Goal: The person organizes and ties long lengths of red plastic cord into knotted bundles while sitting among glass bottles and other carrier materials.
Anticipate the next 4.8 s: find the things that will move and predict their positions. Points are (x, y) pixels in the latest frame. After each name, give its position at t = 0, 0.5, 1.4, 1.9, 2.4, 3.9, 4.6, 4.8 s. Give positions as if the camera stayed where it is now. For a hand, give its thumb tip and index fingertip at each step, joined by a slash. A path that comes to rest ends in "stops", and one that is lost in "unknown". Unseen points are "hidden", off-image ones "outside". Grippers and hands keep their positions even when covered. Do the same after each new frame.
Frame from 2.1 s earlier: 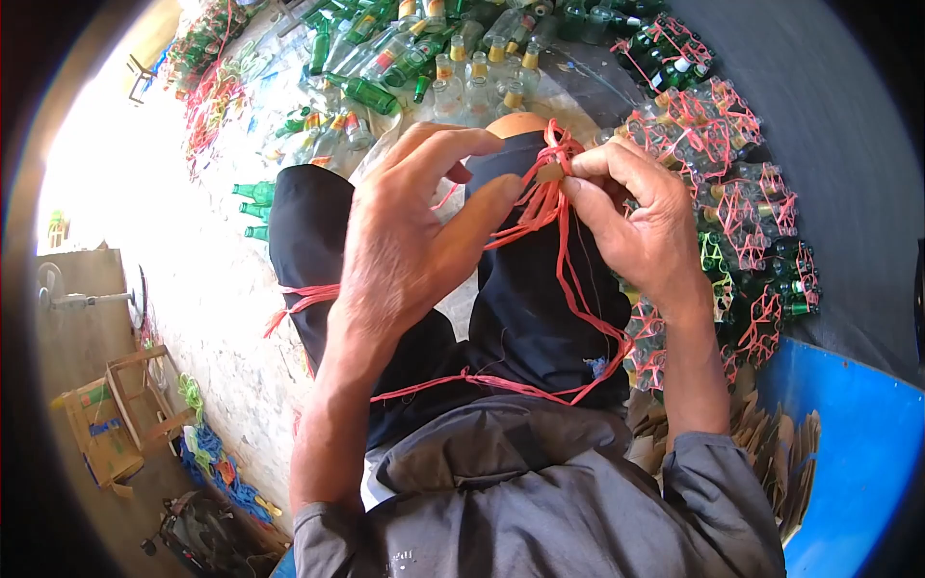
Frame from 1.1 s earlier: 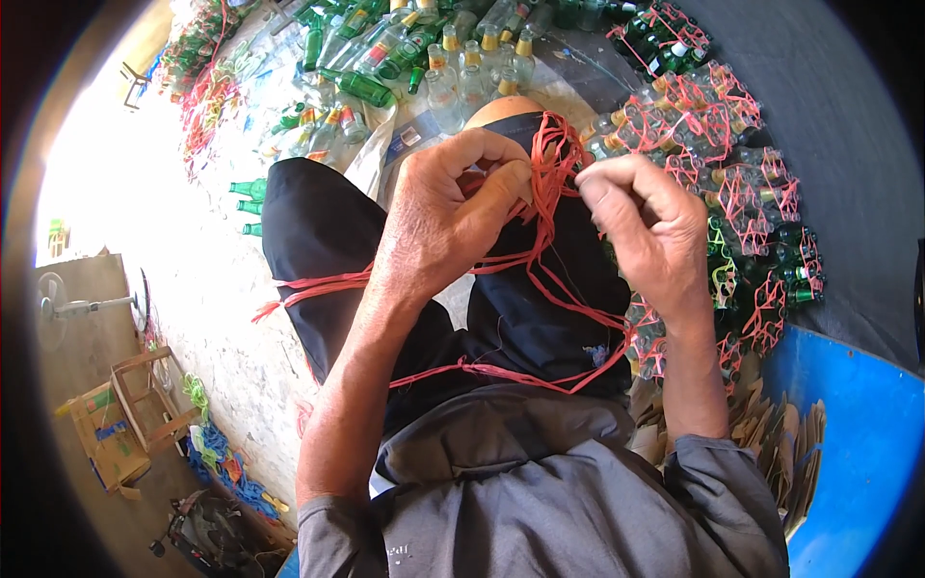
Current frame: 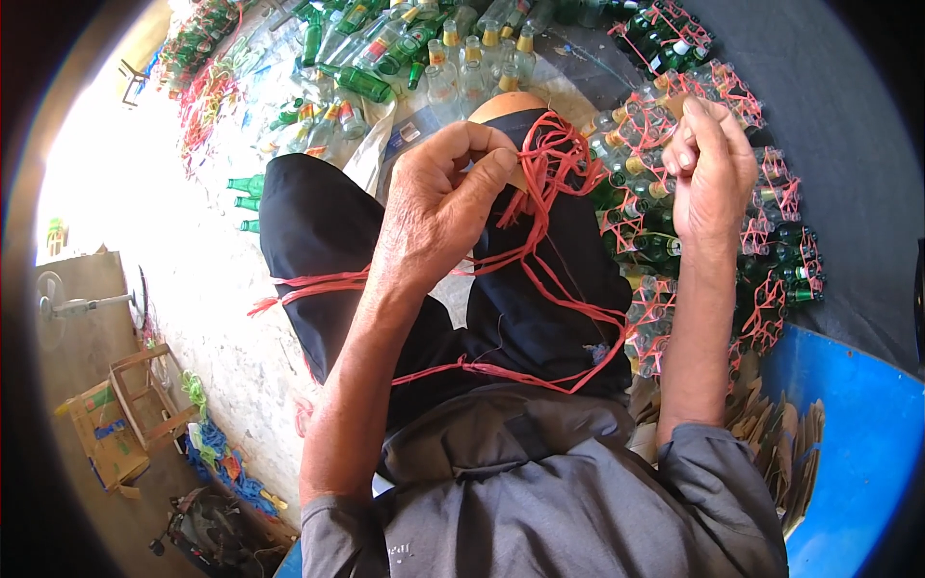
small brown tape scrap: (517, 178) (537, 175) (547, 197) hidden hidden hidden hidden hidden
left hand: (509, 154)/(511, 160) (530, 146)/(533, 156) (527, 149)/(528, 165) (531, 148)/(529, 165) (526, 157)/(529, 168) (499, 116)/(507, 134) (479, 123)/(487, 132) (479, 114)/(495, 110)
right hand: (693, 105)/(686, 107) (573, 206)/(586, 196) (559, 204)/(566, 207) (681, 230)/(683, 232) (628, 195)/(628, 186) (582, 154)/(586, 155) (567, 213)/(583, 203) (556, 246)/(571, 236)

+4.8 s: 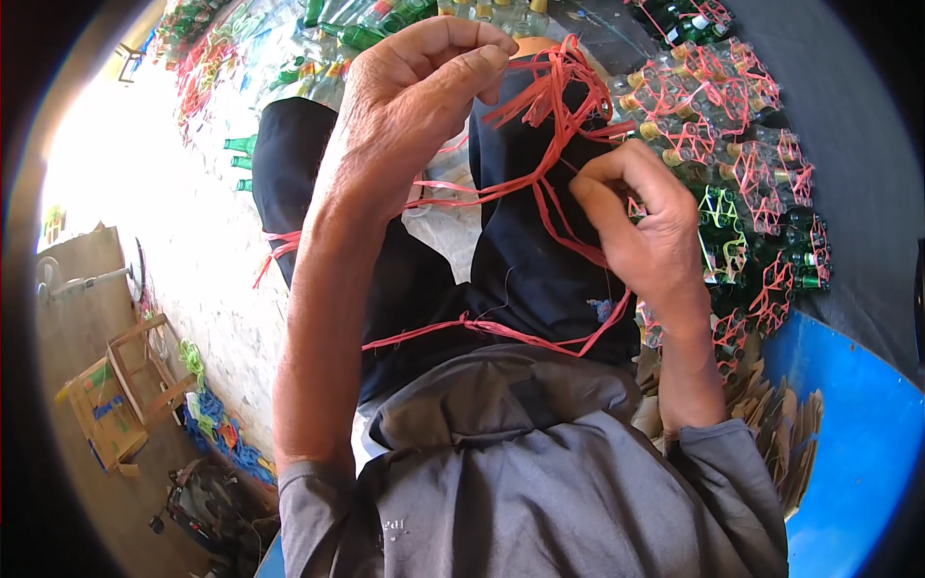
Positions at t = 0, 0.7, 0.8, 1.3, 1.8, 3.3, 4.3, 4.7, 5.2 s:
red plastic cord bundle: (556, 108) (587, 116) (582, 111) (441, 163) (412, 177) (399, 170) (326, 210) (324, 424) (297, 474)
left hand: (495, 51)/(511, 51) (418, 101)/(430, 70) (372, 114)/(388, 79) (259, 252)/(253, 227) (318, 319)/(307, 290) (246, 234)/(251, 224) (229, 383)/(262, 389) outside (212, 564)/(240, 567)
right hand: (571, 197)/(587, 187) (629, 171)/(631, 177) (642, 168)/(640, 172) (683, 135)/(672, 137) (672, 138)/(669, 116) (432, 238)/(412, 212) (396, 95)/(408, 93) (410, 269)/(412, 246) (530, 276)/(546, 215)

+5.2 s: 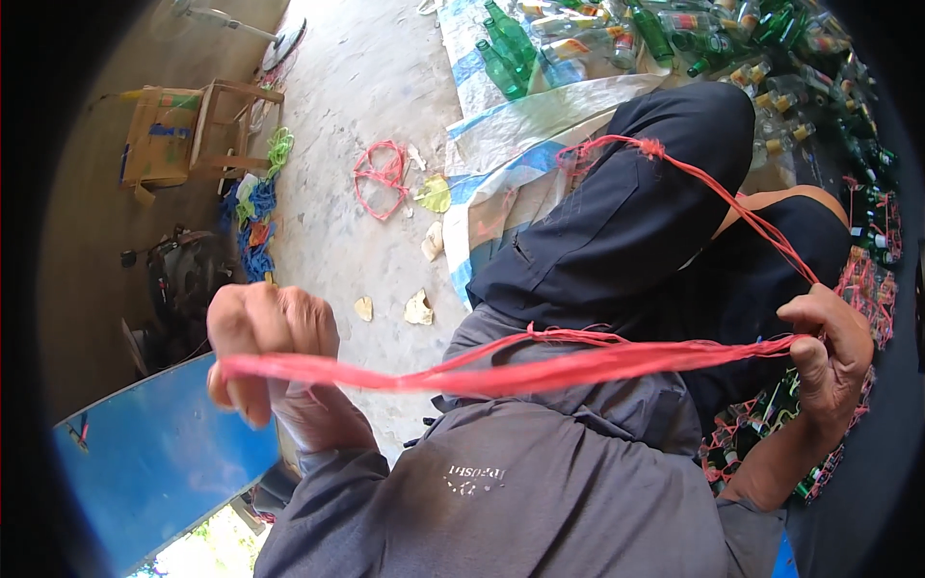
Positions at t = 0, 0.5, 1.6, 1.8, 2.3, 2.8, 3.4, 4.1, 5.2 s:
red plastic cord bundle: (564, 370) (733, 288) (786, 304) (790, 311) (775, 309) (769, 302) (762, 294) (760, 303) (759, 291)
left hand: (223, 391)/(258, 412) (396, 186)/(407, 160) (690, 283)/(690, 280) (687, 272)/(689, 267) (674, 261)/(677, 257) (663, 262)/(669, 260) (665, 269)/(673, 268) (656, 267)/(668, 265) (635, 271)/(648, 273)
right hand: (791, 346)/(793, 313) (781, 320)/(792, 310) (793, 321)/(793, 323) (814, 329)/(807, 325) (820, 336)/(817, 334) (812, 351)/(826, 341) (779, 299)/(789, 299) (780, 311)/(787, 314) (788, 299)/(793, 303)

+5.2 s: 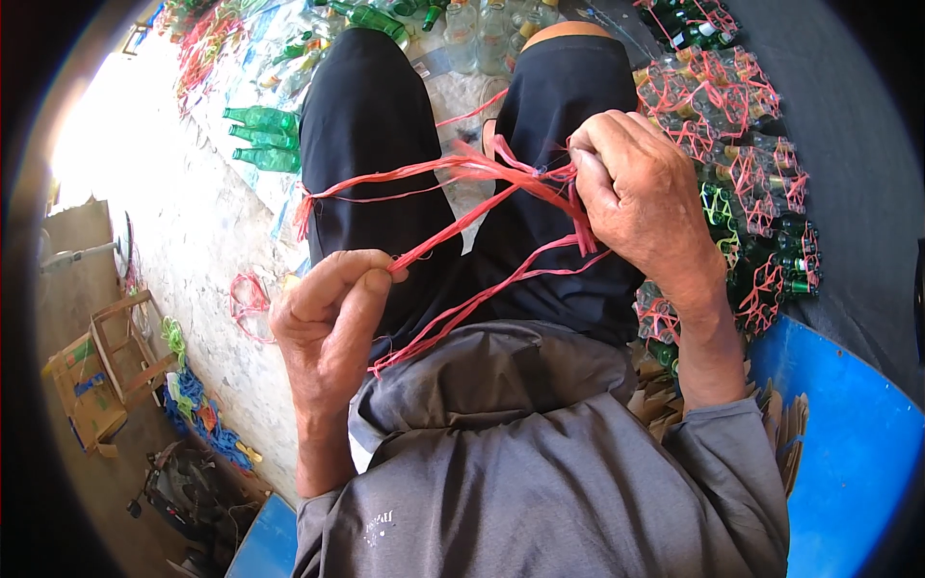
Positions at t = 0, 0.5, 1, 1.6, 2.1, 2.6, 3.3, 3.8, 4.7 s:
red plastic cord bundle: (528, 181) (521, 190) (516, 189) (497, 190) (486, 193) (456, 216) (445, 217) (456, 197) (483, 149)
left hand: (375, 277)/(389, 267) (360, 286)/(372, 274) (363, 284)/(375, 278) (265, 322)/(292, 325) (166, 400)/(166, 418) (178, 420)/(199, 444) (300, 179)/(302, 129) (436, 284)/(374, 164) (181, 160)/(218, 134)
right hand: (586, 154)/(594, 154) (613, 149)/(621, 148) (591, 169)/(601, 177) (628, 115)/(627, 121) (652, 97)/(645, 102) (693, 107)/(697, 72) (490, 238)/(482, 256) (510, 194)/(496, 238) (528, 194)/(524, 166)

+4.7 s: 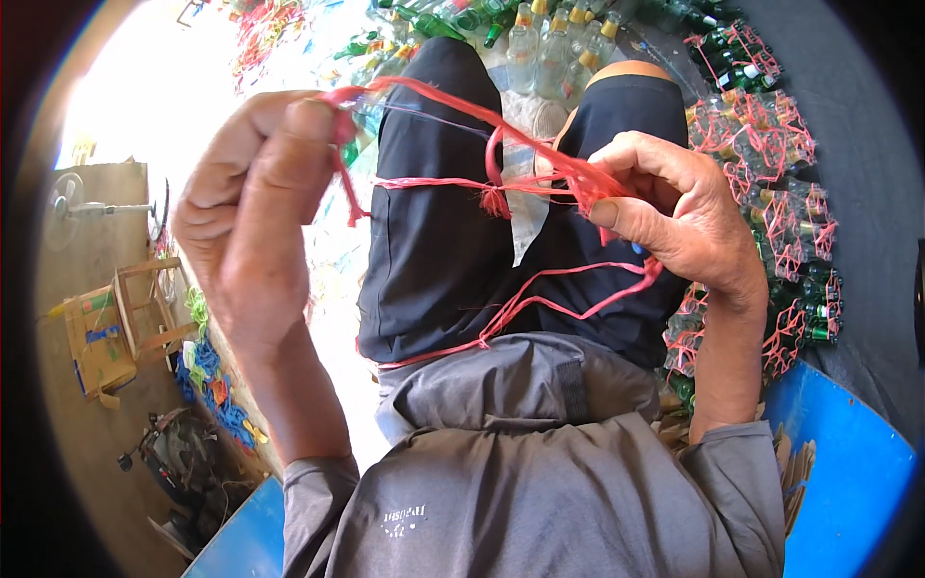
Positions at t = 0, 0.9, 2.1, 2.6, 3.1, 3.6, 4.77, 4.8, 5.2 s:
red plastic cord bundle: (567, 171) (491, 118) (459, 147) (453, 164) (457, 174) (460, 185) (457, 189) (456, 188) (439, 190)
left hand: (287, 121)/(325, 108) (119, 167)/(140, 154) (186, 149)/(201, 113) (225, 154)/(236, 181) (238, 158)/(251, 174) (235, 165)/(245, 191) (166, 165)/(170, 181) (168, 162)/(171, 177) (173, 151)/(175, 167)
right hand: (593, 215)/(589, 190) (646, 170)/(641, 187) (504, 154)/(503, 161) (530, 146)/(517, 160) (536, 153)/(525, 165) (539, 163)/(531, 180) (583, 197)/(585, 201) (582, 199)/(585, 199) (554, 197)/(553, 162)

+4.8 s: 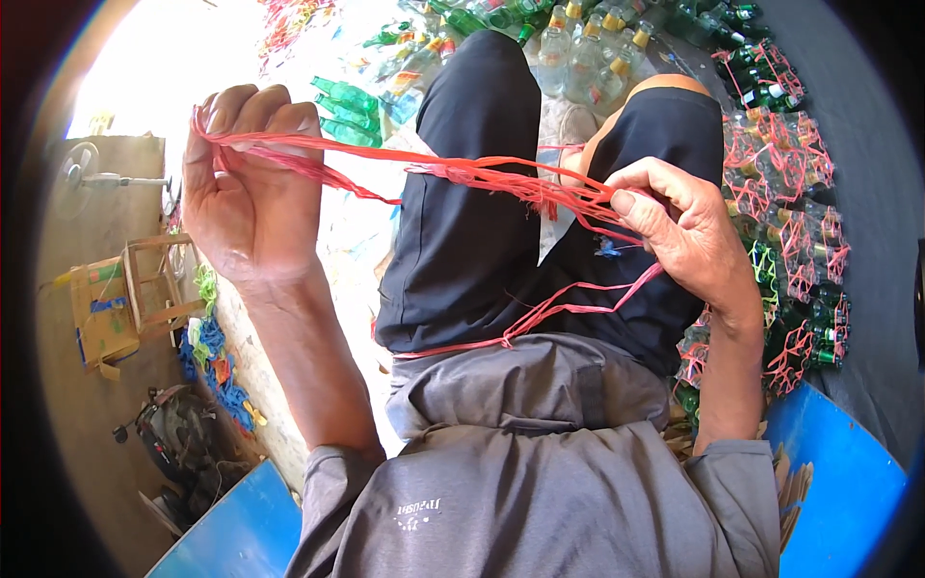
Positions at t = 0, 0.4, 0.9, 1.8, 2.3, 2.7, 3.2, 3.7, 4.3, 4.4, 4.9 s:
red plastic cord bundle: (499, 178) (488, 176) (465, 170) (647, 207) (698, 202) (687, 222) (660, 220) (658, 224) (640, 211) (653, 225) (636, 210)
left hand: (197, 124)/(199, 139) (206, 111)/(207, 127) (238, 79)/(233, 101) (229, 119)/(230, 129) (220, 132)/(218, 142) (212, 112)/(213, 113) (173, 104)/(169, 101) (183, 101)/(178, 100) (161, 122)/(157, 126) (146, 130)/(144, 134) (114, 178)/(110, 197)
right hand: (616, 201)/(617, 202) (595, 196)/(599, 161) (499, 192)/(506, 192) (832, 205)/(799, 195) (873, 224)/(862, 226) (849, 235)/(805, 196) (571, 287)/(562, 259) (593, 306)/(586, 283) (658, 253)/(652, 233) (690, 228)/(686, 207) (678, 217)/(684, 214)

